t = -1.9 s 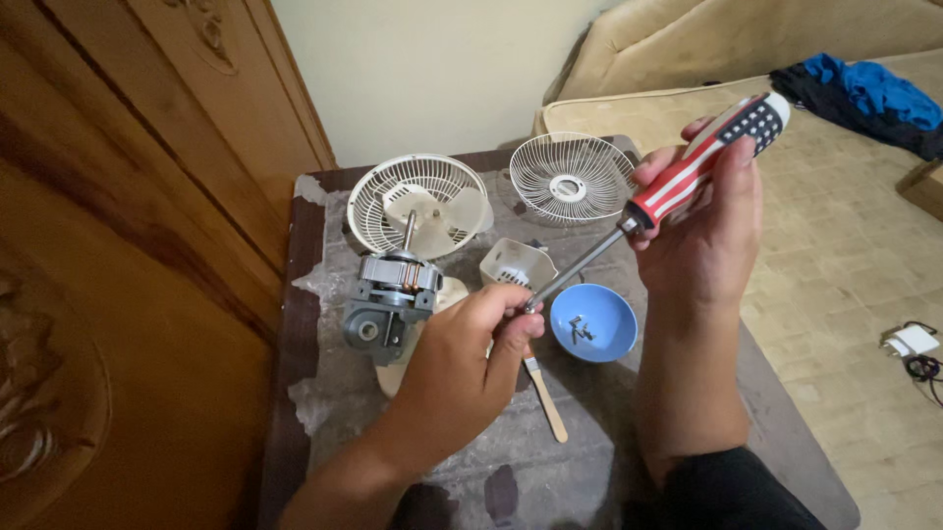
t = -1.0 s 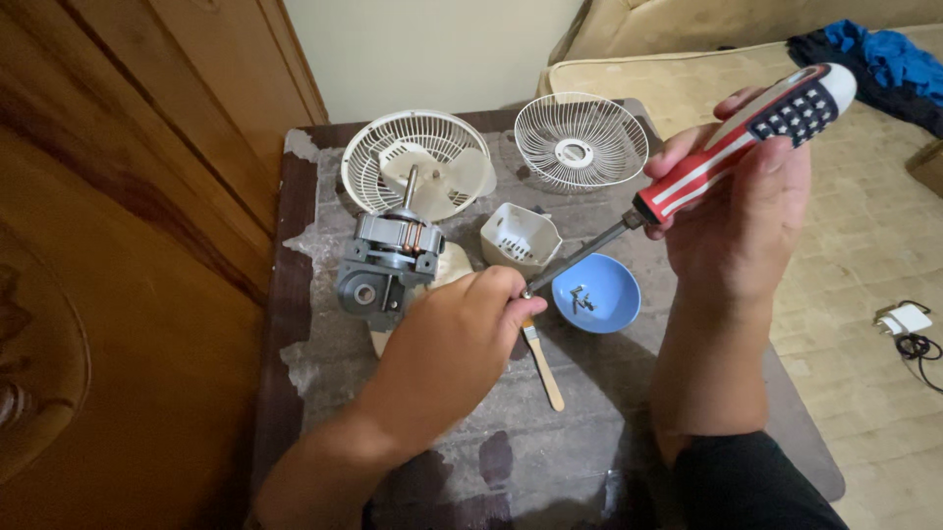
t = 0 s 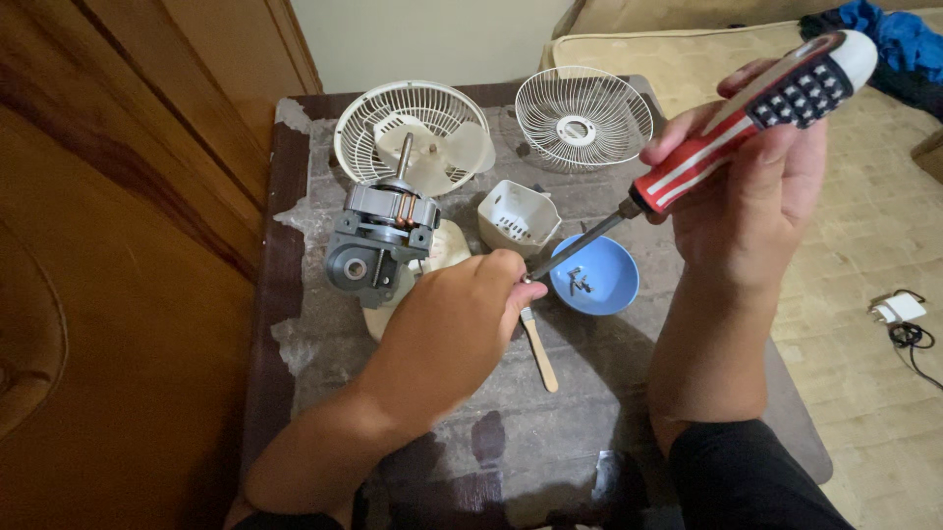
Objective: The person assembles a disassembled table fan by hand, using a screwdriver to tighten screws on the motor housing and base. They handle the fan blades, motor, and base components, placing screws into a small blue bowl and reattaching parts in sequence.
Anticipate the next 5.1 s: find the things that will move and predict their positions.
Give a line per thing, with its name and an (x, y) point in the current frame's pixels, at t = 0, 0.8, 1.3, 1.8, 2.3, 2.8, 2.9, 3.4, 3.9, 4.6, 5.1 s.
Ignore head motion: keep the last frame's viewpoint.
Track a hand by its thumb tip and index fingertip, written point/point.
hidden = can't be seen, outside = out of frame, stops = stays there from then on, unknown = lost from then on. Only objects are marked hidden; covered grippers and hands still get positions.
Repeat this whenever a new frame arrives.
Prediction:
screwdriver with American flag handle: (688, 166) (668, 172) (658, 186) (650, 184) (677, 145) (653, 73) (636, 52) outside outside outside outside
table fan's grey motor head: (380, 237) (380, 237) (380, 237) (380, 237) (380, 237) (394, 221) (394, 215) (385, 184) stops
small metal screw: (525, 278) (528, 290) (520, 281) (523, 288) (514, 281) (486, 222) (469, 213) (426, 165) (419, 151) (418, 159) (396, 162)
left hand: (543, 291)/(508, 289) (544, 301)/(509, 305) (537, 285)/(508, 292) (548, 299)/(511, 298) (554, 354)/(503, 272) (440, 278)/(350, 183) (440, 264)/(355, 187) (424, 195)/(345, 165) (426, 190)/(343, 165) (429, 192)/(341, 159) (425, 191)/(343, 173)
right hand: (787, 139)/(749, 104) (739, 147)/(715, 104) (681, 173)/(713, 127) (662, 190)/(658, 124) (735, 125)/(701, 88) (721, 30)/(690, 4) (701, 8)/outside outside outside outside outside

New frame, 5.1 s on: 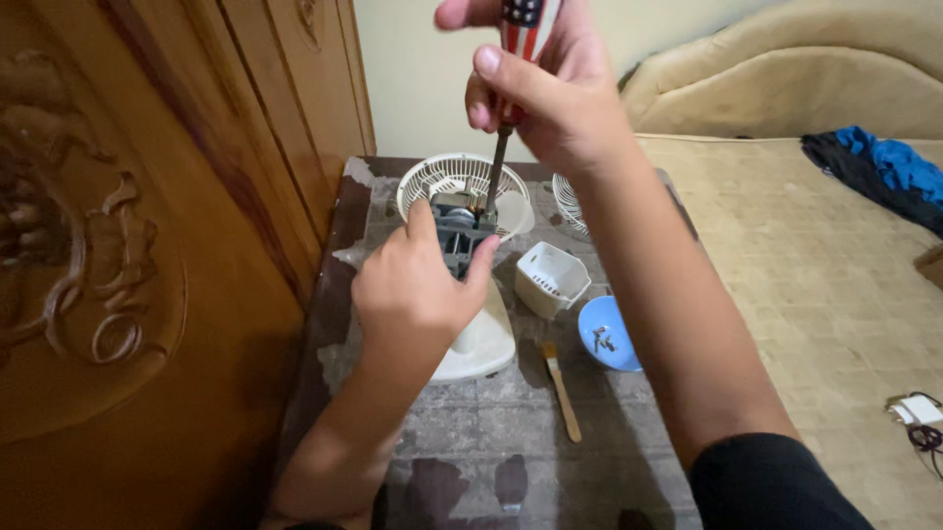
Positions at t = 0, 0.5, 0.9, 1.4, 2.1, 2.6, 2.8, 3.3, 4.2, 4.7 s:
screwdriver with American flag handle: (511, 94) (490, 85) (485, 83) (464, 86) (445, 92) (460, 96) (462, 97) (465, 98) (452, 95) (445, 99)
table fan's grey motor head: (460, 233) (452, 236) (444, 238) (438, 239) (438, 238) (437, 245) (435, 243) stops
small metal screw: (486, 216) (473, 224) (460, 226) (447, 227) (434, 229) (446, 231) (450, 229) (447, 229) hidden hidden
left hand: (494, 244)/(430, 225) (482, 248)/(421, 233) (476, 251)/(410, 222) (468, 258)/(403, 218) (466, 261)/(406, 230) (453, 281)/(405, 217) (449, 287)/(409, 210) (453, 287)/(416, 224) (448, 288)/(413, 237) (448, 293)/(406, 218)
right hand: (498, 46)/(502, 3) (494, 10)/outside outside (487, 4)/outside (451, 14)/outside outside (443, 21)/outside outside (449, 6)/outside (436, 29)/outside

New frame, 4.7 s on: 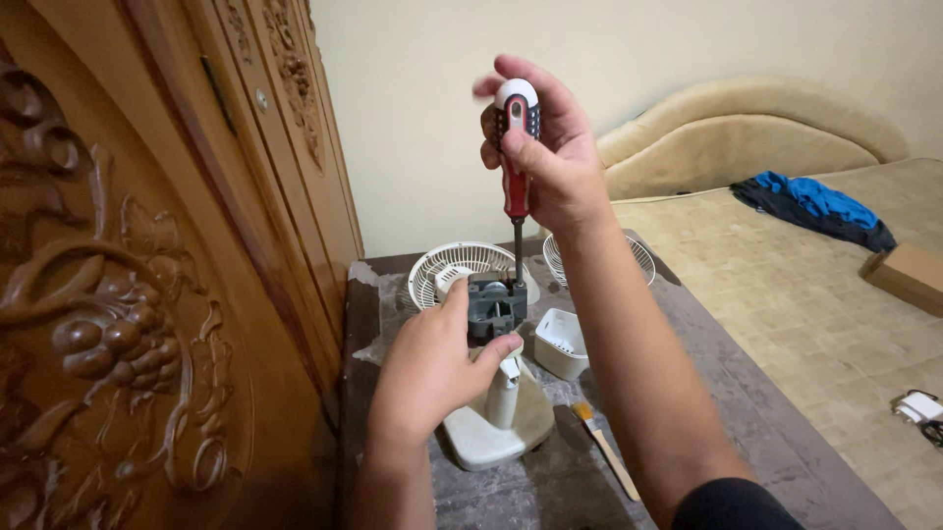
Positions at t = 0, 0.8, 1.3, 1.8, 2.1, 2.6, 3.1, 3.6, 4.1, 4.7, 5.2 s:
screwdriver with American flag handle: (516, 183) (519, 177) (527, 183) (511, 178) (530, 181) (541, 184) (544, 183) (543, 178) (542, 176) (554, 176) (563, 179)
left hand: (521, 341)/(465, 286) (513, 340)/(456, 284) (516, 346)/(454, 284) (517, 334)/(465, 304) (532, 322)/(473, 304) (529, 319)/(475, 312) (529, 319)/(474, 315) (530, 319)/(471, 311) (529, 316)/(475, 309) (532, 320)/(474, 313) (531, 310)/(475, 303)
right hand: (510, 136)/(509, 65) (550, 108)/(513, 55) (566, 117)/(535, 86) (513, 124)/(512, 70) (540, 129)/(529, 72) (548, 135)/(562, 83) (537, 142)/(564, 91) (536, 143)/(566, 86) (531, 154)/(570, 82) (535, 151)/(598, 93) (574, 127)/(587, 91)

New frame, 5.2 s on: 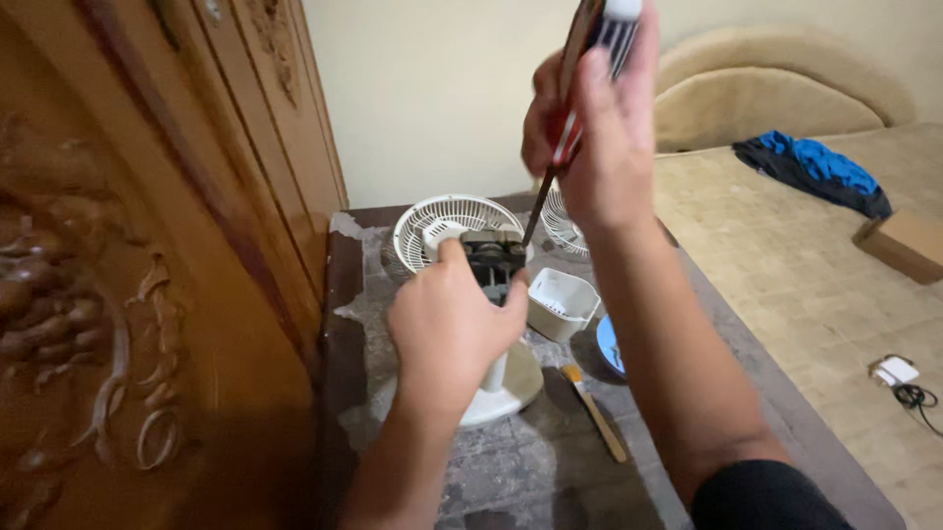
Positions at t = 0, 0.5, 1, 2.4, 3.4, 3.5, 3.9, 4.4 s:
screwdriver with American flag handle: (569, 125) (767, 204) (713, 286) (696, 305) (719, 304) stops
table fan's grey motor head: (492, 261) (461, 271) (445, 268) (439, 262) stops
left hand: (523, 276)/(460, 266) (505, 269)/(448, 273) (510, 263)/(446, 241) (641, 365)/(634, 332) (646, 362)/(641, 336) (646, 362)/(642, 340) (644, 362)/(633, 354) (650, 367)/(633, 358)
right hand: (588, 57)/(607, 11) (809, 173)/(822, 144) (734, 268)/(755, 251) (709, 290)/(730, 273) (754, 283)/(754, 267) (752, 283)/(751, 265) (754, 284)/(752, 268) (746, 290)/(749, 267)

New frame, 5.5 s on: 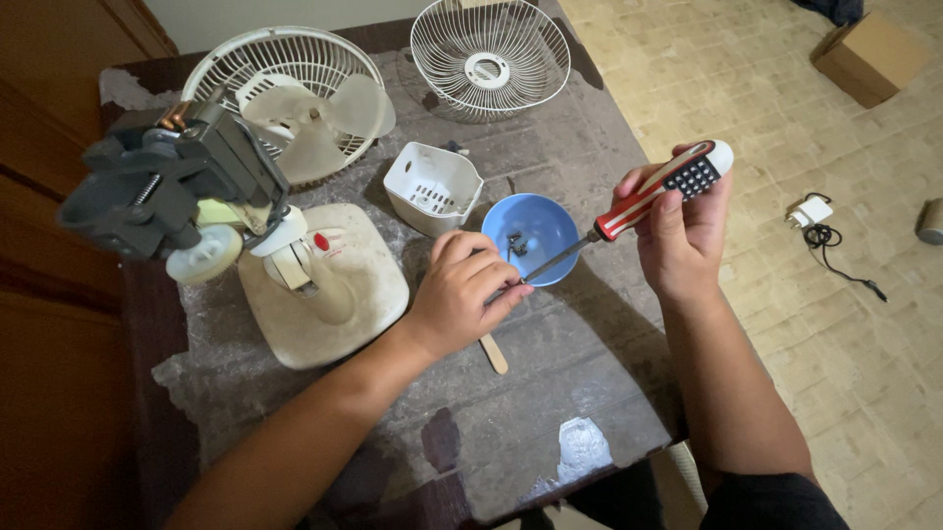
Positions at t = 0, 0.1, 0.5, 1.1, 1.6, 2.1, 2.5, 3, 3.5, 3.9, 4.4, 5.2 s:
screwdriver with American flag handle: (629, 211) (628, 211) (621, 213) (629, 196) (629, 198) (579, 241) (568, 242) (562, 240) (562, 213) (509, 78) outside outside
table fan's grey motor head: (174, 184) (174, 184) (174, 184) (174, 184) (174, 184) (202, 192) (260, 180) (262, 178) (257, 184) (251, 184) (285, 197) (272, 214)
small metal screw: (520, 283) (521, 283) (521, 281) (521, 271) (525, 271) (502, 330) (487, 330) (472, 333) (459, 335) (376, 270) (268, 201) (190, 241)
left hand: (529, 292)/(512, 284) (529, 292)/(512, 284) (527, 292)/(513, 282) (541, 292)/(512, 254) (205, 246)/outside (199, 301)/(126, 142) (235, 283)/(125, 157) (333, 233)/(112, 153) (321, 228)/(114, 153) (293, 237)/(129, 155) (330, 259)/(147, 165) (262, 341)/(198, 157)
right hand: (670, 195)/(680, 156) (669, 196)/(679, 157) (642, 200)/(667, 156) (659, 175)/(672, 144) (666, 183)/(666, 146) (607, 238)/(601, 187) (594, 242)/(595, 179) (588, 242)/(593, 172) (599, 209)/(599, 115) (558, 56)/outside outside unknown

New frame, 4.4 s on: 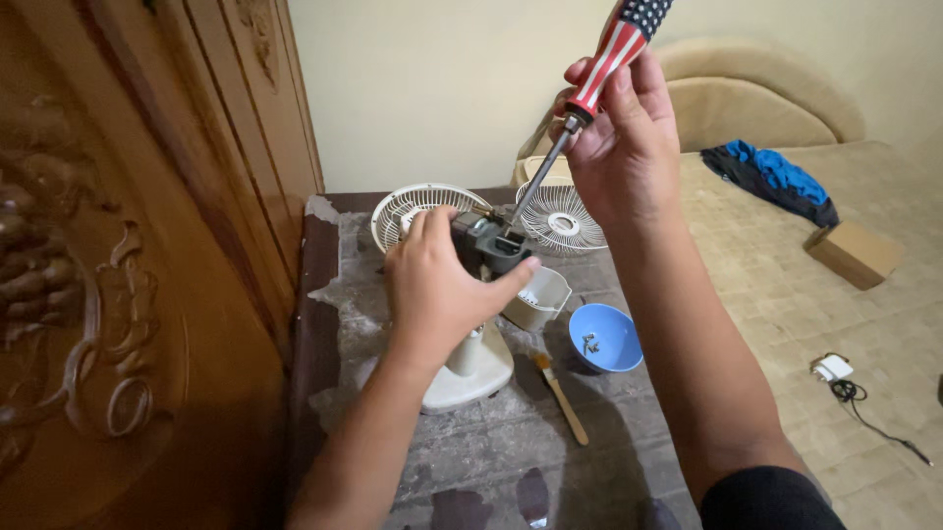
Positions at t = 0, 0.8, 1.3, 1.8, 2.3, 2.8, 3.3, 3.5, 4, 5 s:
screwdriver with American flag handle: (589, 93) (537, 99) (504, 111) (496, 111) (481, 114) (499, 103) (482, 128) (480, 120) (488, 131) (492, 124)
table fan's grey motor head: (489, 246) (475, 257) (477, 266) (477, 265) (479, 266) (481, 269) (482, 270) (483, 271) stops
small metal screw: (507, 233) (479, 241) (457, 245) (457, 244) (454, 246) (454, 249) (450, 254) (454, 254) (450, 260) hidden
left hand: (532, 265)/(455, 212) (483, 310)/(466, 216) (490, 317)/(463, 212) (491, 318)/(459, 212) (491, 318)/(462, 212) (494, 318)/(462, 212) (498, 322)/(467, 214) (498, 323)/(465, 216) (497, 329)/(457, 219) (517, 323)/(464, 220)
right hand: (625, 74)/(613, 39) (571, 82)/(573, 21) (518, 108)/(538, 30) (504, 112)/(530, 32) (475, 127)/(500, 39) (476, 111)/(474, 86) (499, 123)/(469, 67) (484, 122)/(475, 43) (534, 79)/outside (540, 47)/outside

